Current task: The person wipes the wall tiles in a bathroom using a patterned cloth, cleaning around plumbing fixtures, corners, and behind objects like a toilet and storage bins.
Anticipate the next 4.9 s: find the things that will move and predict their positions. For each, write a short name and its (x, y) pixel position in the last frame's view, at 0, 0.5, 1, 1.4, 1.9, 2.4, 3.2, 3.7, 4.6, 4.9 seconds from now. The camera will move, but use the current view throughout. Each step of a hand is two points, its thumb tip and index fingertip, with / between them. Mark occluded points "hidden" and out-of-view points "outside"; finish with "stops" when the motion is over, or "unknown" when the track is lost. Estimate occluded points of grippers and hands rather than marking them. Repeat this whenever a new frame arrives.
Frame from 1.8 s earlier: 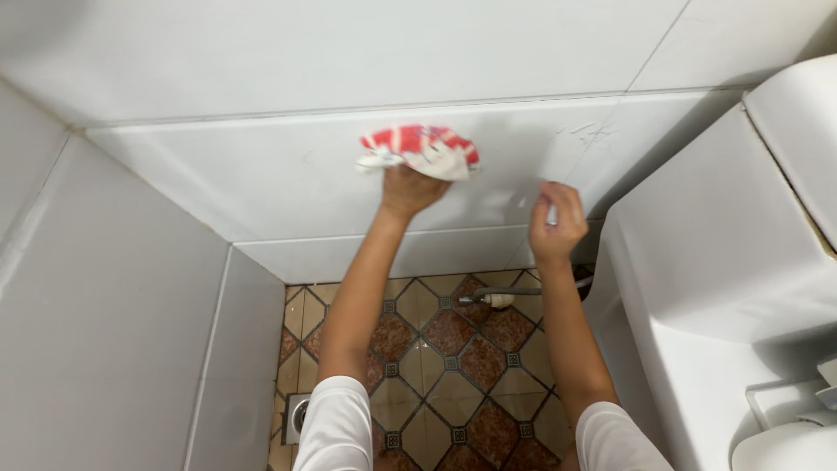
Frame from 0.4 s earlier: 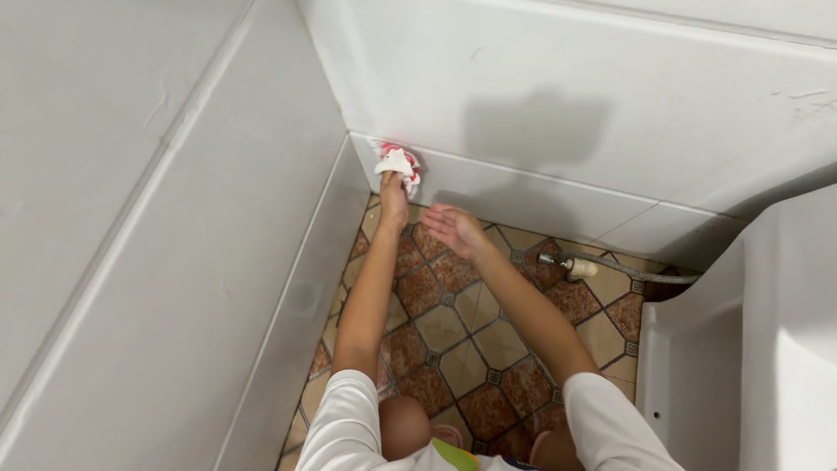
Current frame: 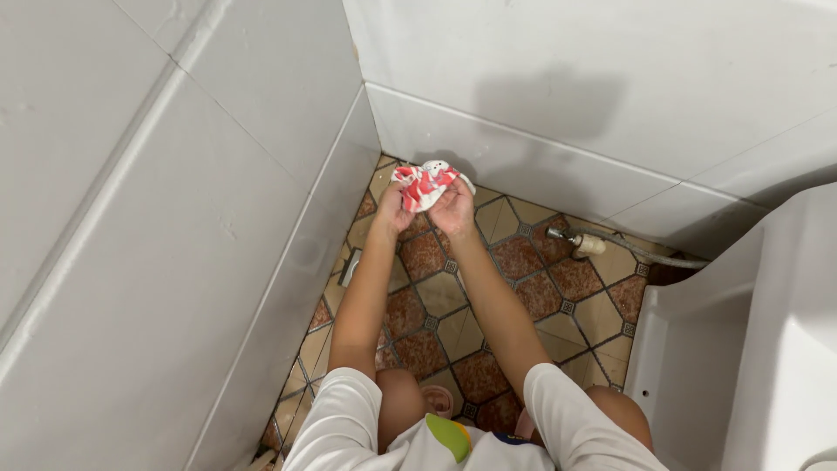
red and white patterned cloth: (428, 183) (504, 128) (499, 175) (512, 142) (385, 126) (425, 160) (463, 168) (454, 148) (566, 199) (586, 200)
left hand: (408, 176)/(419, 169) (400, 154)/(400, 143) (402, 183)/(402, 175) (384, 173)/(378, 160) (384, 174)/(377, 160) (400, 184)/(392, 168) (403, 184)/(398, 170) (412, 178)/(402, 163) (464, 181)/(456, 164) (465, 180)/(458, 165)
right hand: (454, 176)/(439, 167) (483, 130)/(479, 128) (506, 176)/(500, 169) (509, 150)/(510, 137) (393, 134)/(395, 135) (419, 169)/(434, 169) (450, 167)/(455, 165) (464, 147)/(462, 142) (594, 190)/(596, 187) (621, 190)/(622, 187)

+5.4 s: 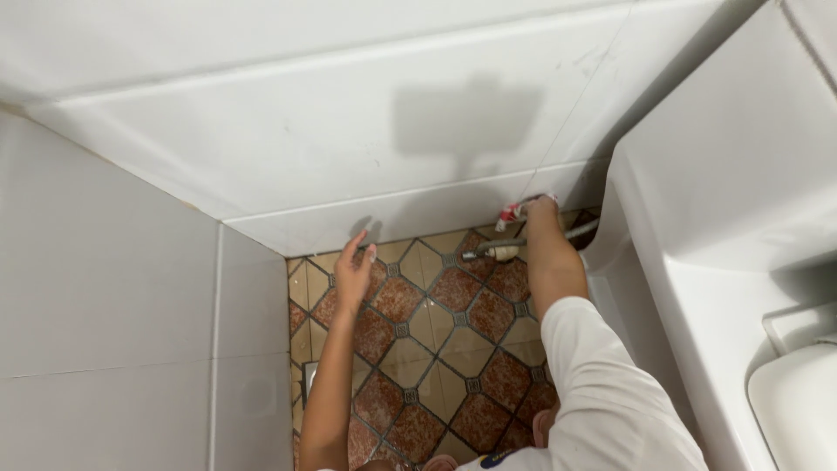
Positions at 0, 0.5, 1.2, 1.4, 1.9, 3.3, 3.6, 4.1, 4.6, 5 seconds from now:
red and white patterned cloth: (521, 209) (522, 114) outside hidden hidden hidden hidden hidden hidden hidden
left hand: (374, 247)/(365, 231) (365, 174)/(351, 148) outside unknown
right hand: (540, 189)/(537, 186) (528, 109)/(515, 99) outside unknown

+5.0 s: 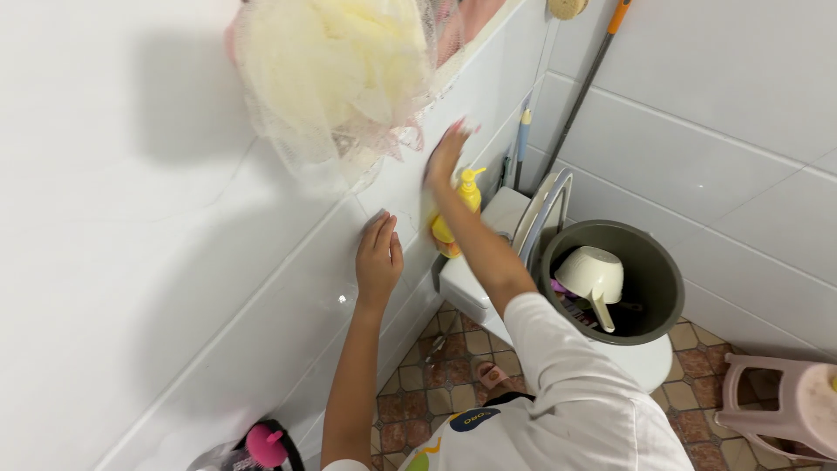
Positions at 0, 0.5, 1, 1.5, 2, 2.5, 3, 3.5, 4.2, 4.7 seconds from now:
red and white patterned cloth: (458, 131) (433, 145) (387, 162) (451, 146) (486, 101) (453, 140) (406, 286) (584, 328) outside outside
left hand: (392, 235)/(393, 218) (385, 224)/(383, 208) (361, 255)/(357, 237) (408, 216)/(407, 198) (440, 182)/(439, 165) (402, 243)/(403, 229) (400, 315)/(398, 296) (573, 337)/(576, 317) outside outside
right hand: (453, 129)/(466, 119) (421, 150)/(438, 130) (374, 172)/(382, 157) (448, 136)/(452, 128) (497, 86)/(492, 84) (447, 138)/(454, 131) (413, 262)/(407, 262) (614, 318)/(593, 308) outside outside

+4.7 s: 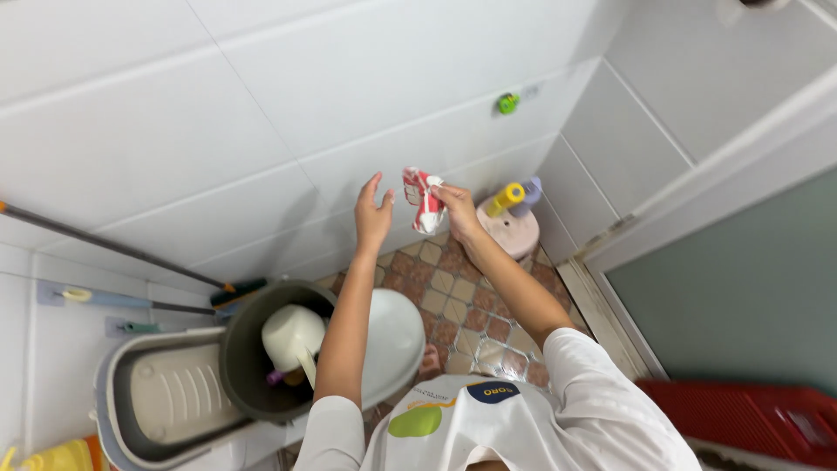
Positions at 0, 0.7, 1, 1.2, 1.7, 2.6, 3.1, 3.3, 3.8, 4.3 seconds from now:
red and white patterned cloth: (424, 199) (268, 8) (267, 14) outside outside outside (554, 21) (586, 36) (500, 46) (407, 111)
left hand: (391, 192)/(379, 173) (237, 99)/(209, 79) (236, 114)/(211, 96) (238, 125)/(216, 106) (342, 57)/(327, 30) outside (463, 43)/(466, 20) (441, 67)/(442, 49) (411, 97)/(409, 79) (334, 157)/(330, 141)
right hand: (436, 189)/(429, 194) (251, 54)/(256, 24) (256, 54)/(262, 34) outside (395, 15)/outside outside (547, 17)/(561, 12) (603, 23)/(604, 25) (486, 47)/(513, 37) (407, 105)/(421, 102)

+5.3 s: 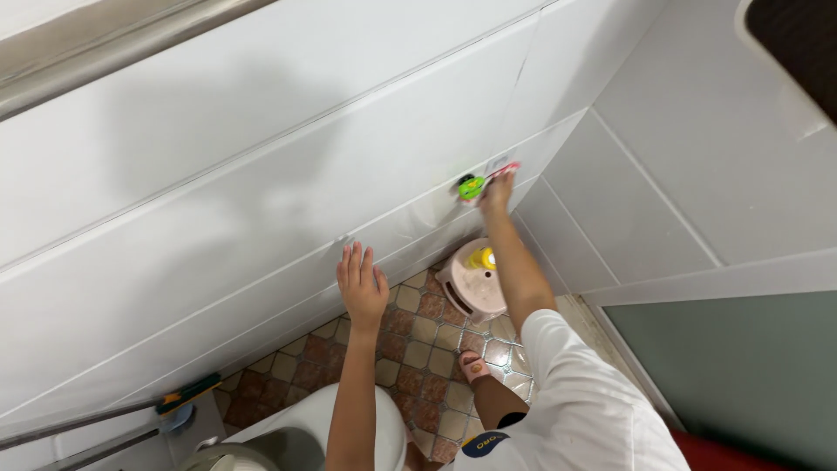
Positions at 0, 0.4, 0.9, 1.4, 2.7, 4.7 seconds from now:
red and white patterned cloth: (496, 178) (513, 151) (553, 129) (573, 161) (659, 36) hidden
left hand: (374, 267)/(369, 250) (443, 220)/(439, 204) (449, 213)/(447, 196) (471, 202)/(475, 185) (515, 192)/(521, 175) (557, 179)/(568, 162)
right hand: (511, 160)/(509, 152) (505, 160)/(516, 146) (550, 123)/(558, 116) (590, 157)/(596, 147) (652, 67)/(672, 33) unknown

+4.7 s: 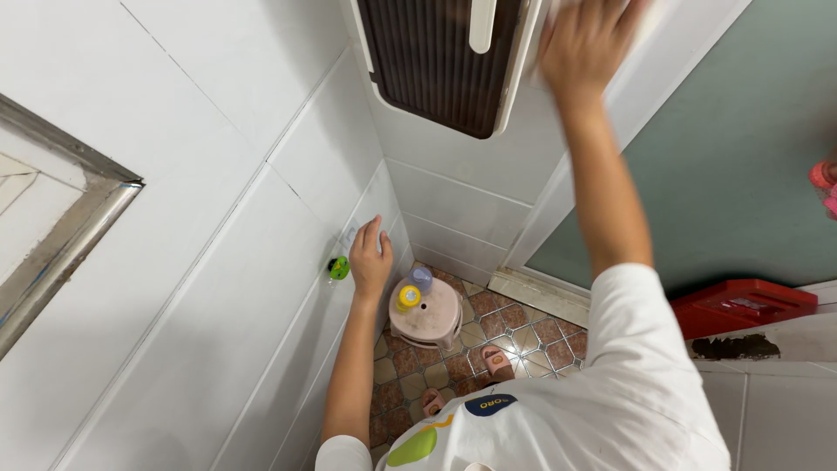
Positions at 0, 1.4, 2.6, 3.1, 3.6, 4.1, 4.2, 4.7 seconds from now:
red and white patterned cloth: hidden (159, 123) (405, 183) (486, 192) (407, 168) (421, 215) (417, 200) (449, 218)
left hand: (381, 233)/(378, 218) (265, 270)/(241, 258) (337, 328)/(324, 314) (403, 298)/(389, 285) (399, 277)/(389, 266) (394, 280)/(386, 273) (396, 276)/(388, 268) (428, 275)/(426, 269)

